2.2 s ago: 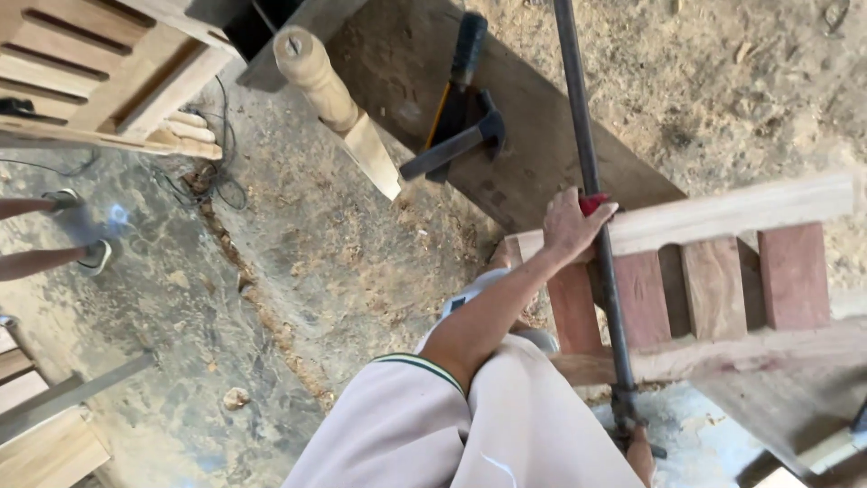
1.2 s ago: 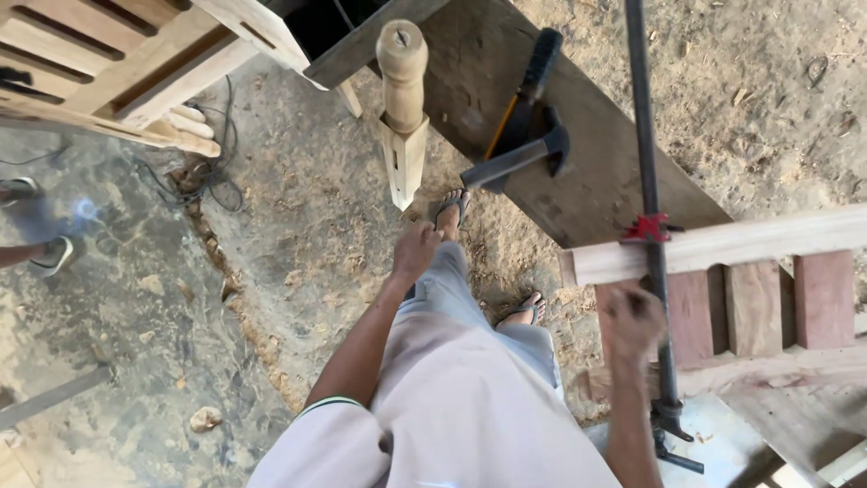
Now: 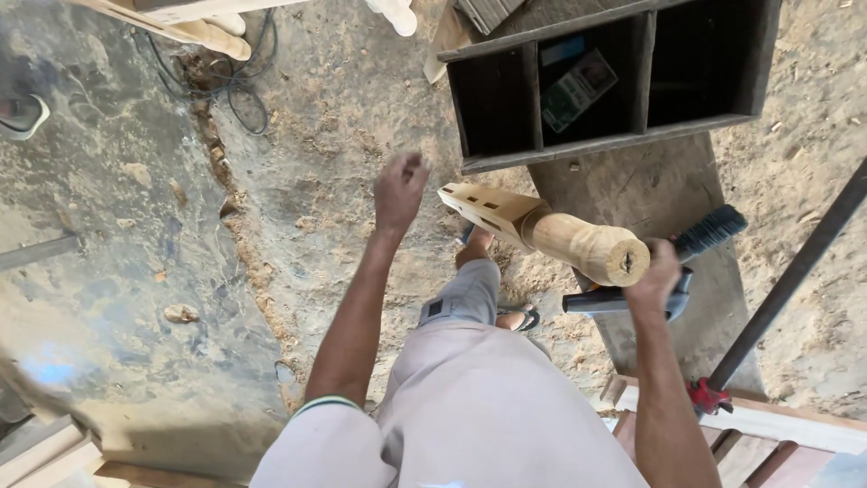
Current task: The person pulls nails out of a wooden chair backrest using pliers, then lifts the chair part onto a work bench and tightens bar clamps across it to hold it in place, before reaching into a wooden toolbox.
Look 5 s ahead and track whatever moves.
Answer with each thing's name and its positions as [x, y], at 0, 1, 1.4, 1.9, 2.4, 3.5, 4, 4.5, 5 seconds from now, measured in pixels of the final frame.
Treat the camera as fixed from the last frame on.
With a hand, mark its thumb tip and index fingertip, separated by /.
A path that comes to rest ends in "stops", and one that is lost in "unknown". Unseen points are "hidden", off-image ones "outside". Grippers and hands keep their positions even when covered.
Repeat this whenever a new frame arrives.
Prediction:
claw hammer with dark handle: [620, 298] [620, 298] [620, 298] [651, 314] [616, 440] outside outside stops
left hand: [429, 164]/[424, 162] [453, 79]/[448, 85] [447, 70]/[446, 67] [493, 87]/[500, 87] [574, 372]/[578, 366] [651, 396]/[651, 396] [651, 400]/[649, 397] [652, 409]/[653, 404] [652, 409]/[654, 404]
right hand: [625, 245]/[639, 247] [627, 317]/[634, 307] [609, 313]/[616, 310] [643, 308]/[641, 310] [588, 455]/[614, 441] outside outside outside outside/[620, 487]

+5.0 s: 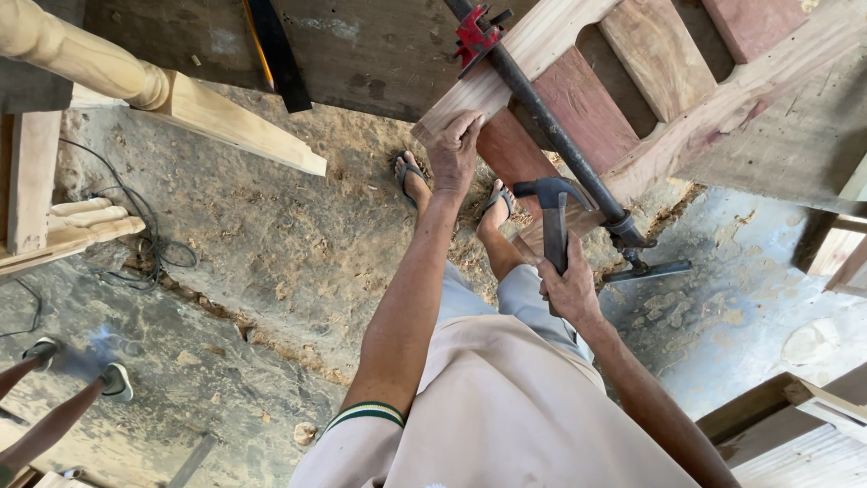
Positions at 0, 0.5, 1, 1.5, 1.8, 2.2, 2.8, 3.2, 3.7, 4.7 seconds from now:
claw hammer with dark handle: [554, 220] [554, 206] [537, 165] [522, 141] [516, 149] [514, 143] [508, 135] [507, 133] [516, 123] [520, 150]
left hand: [480, 118]/[481, 112] [477, 119]/[478, 110] [479, 121]/[476, 115] [477, 122]/[474, 116] [479, 125]/[477, 119] [470, 143]/[453, 116] [467, 145]/[455, 121] [468, 146]/[455, 121] [464, 142]/[451, 114] [470, 149]/[453, 122]
right hand: [538, 261]/[560, 229] [540, 256]/[566, 217] [522, 214]/[544, 176] [516, 194]/[527, 156] [521, 194]/[527, 160] [518, 195]/[527, 154] [513, 185]/[521, 151] [512, 188]/[518, 147] [512, 180]/[523, 138] [517, 193]/[525, 168]

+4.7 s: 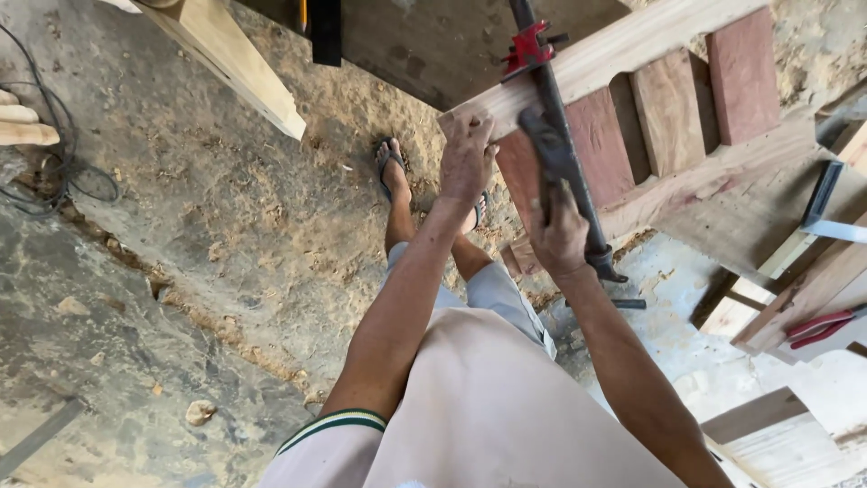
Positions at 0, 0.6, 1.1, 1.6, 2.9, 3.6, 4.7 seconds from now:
claw hammer with dark handle: [550, 160] [533, 160] [547, 138] [564, 135] hidden [519, 135] [580, 277]
left hand: [499, 147]/[490, 116] [487, 162]/[487, 136] [306, 223]/[301, 213] [17, 19]/[25, 31] outside outside [471, 148]/[471, 144]
right hand: [538, 200]/[560, 177] [530, 202]/[545, 165] [536, 182]/[560, 128] [551, 187]/[579, 123] unknown

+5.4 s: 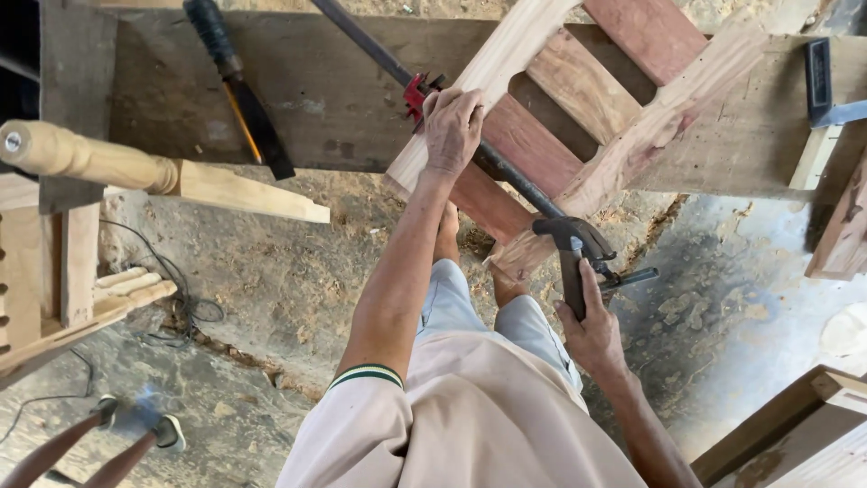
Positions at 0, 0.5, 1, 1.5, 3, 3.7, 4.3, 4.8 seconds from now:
claw hammer with dark handle: [570, 262] [571, 240] [563, 228] [537, 144] [520, 118] [514, 136] [533, 123] [533, 133]
left hand: [483, 105]/[481, 100] [480, 105]/[474, 81] [479, 108]/[473, 88] [481, 104]/[473, 85] [495, 144]/[453, 108] [498, 150]/[455, 114] stops
right hand: [557, 306]/[589, 259] [558, 283]/[588, 239] [551, 272]/[580, 226] [527, 184]/[553, 139] [524, 162]/[530, 127] [520, 177]/[524, 136] [532, 170]/[540, 134] [531, 175]/[540, 149]

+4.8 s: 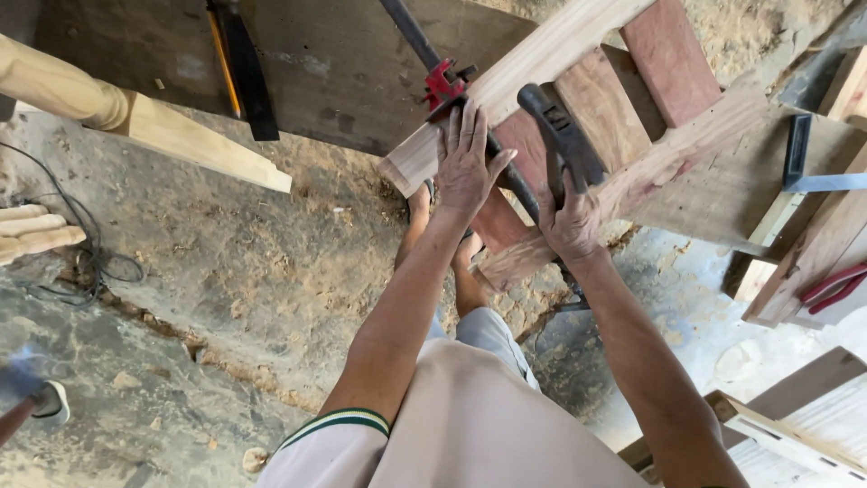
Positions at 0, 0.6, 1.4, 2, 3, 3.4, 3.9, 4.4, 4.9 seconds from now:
claw hammer with dark handle: [559, 146] [541, 133] [502, 260] [491, 244] [480, 233] [490, 250] [497, 243] [502, 236] [525, 235]
left hand: [513, 157]/[478, 113] [512, 153]/[479, 110] [353, 269]/[342, 259] [242, 71]/[237, 66] [307, 186]/[304, 185] [275, 264]/[276, 267] [222, 266]/[232, 269] [141, 207]/[151, 204] outside
right hand: [545, 188]/[568, 165] [540, 182]/[558, 142] [502, 296]/[518, 251] [475, 280]/[510, 235] [472, 283]/[497, 241] [472, 287]/[511, 241] unknown

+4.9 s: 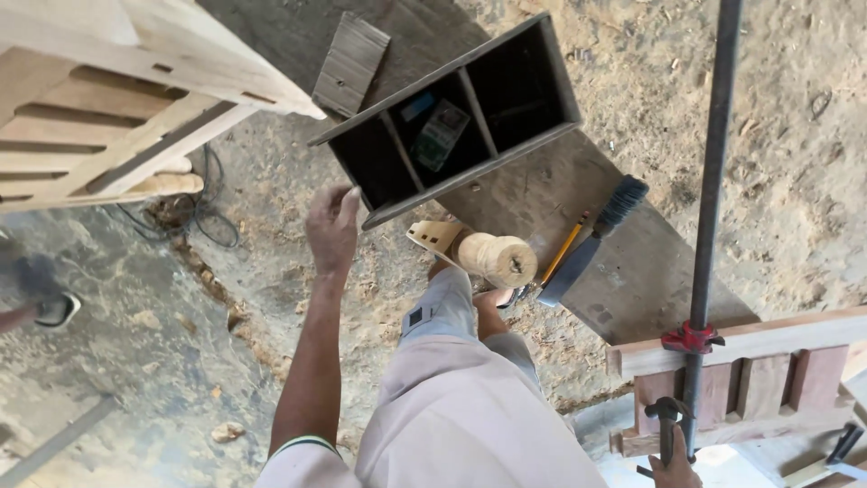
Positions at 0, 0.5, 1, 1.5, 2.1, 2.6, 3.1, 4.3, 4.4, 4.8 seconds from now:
claw hammer with dark handle: [667, 431] [658, 428] [677, 416] [676, 424] [665, 435] [678, 435] [677, 436] [660, 424] [657, 426] [657, 418]
long thin metal nail: hidden hidden hidden [549, 36] [663, 325] hidden hidden hidden hidden hidden
left hand: [357, 192]/[357, 190] [504, 67]/[505, 68] [463, 53]/[457, 51] [524, 56]/[535, 31] [641, 331]/[650, 323] [572, 328]/[586, 314] [444, 129]/[459, 116] [519, 95]/[519, 93] [515, 111]/[514, 104] [504, 91]/[502, 94]
right hand: [648, 454]/[680, 420] [639, 453]/[674, 421] [660, 450]/[685, 418] [661, 462]/[683, 428] [647, 459]/[675, 438] [660, 463]/[681, 437] [657, 454]/[692, 426] [636, 447]/[676, 421] [634, 446]/[674, 421] [632, 438]/[669, 416]

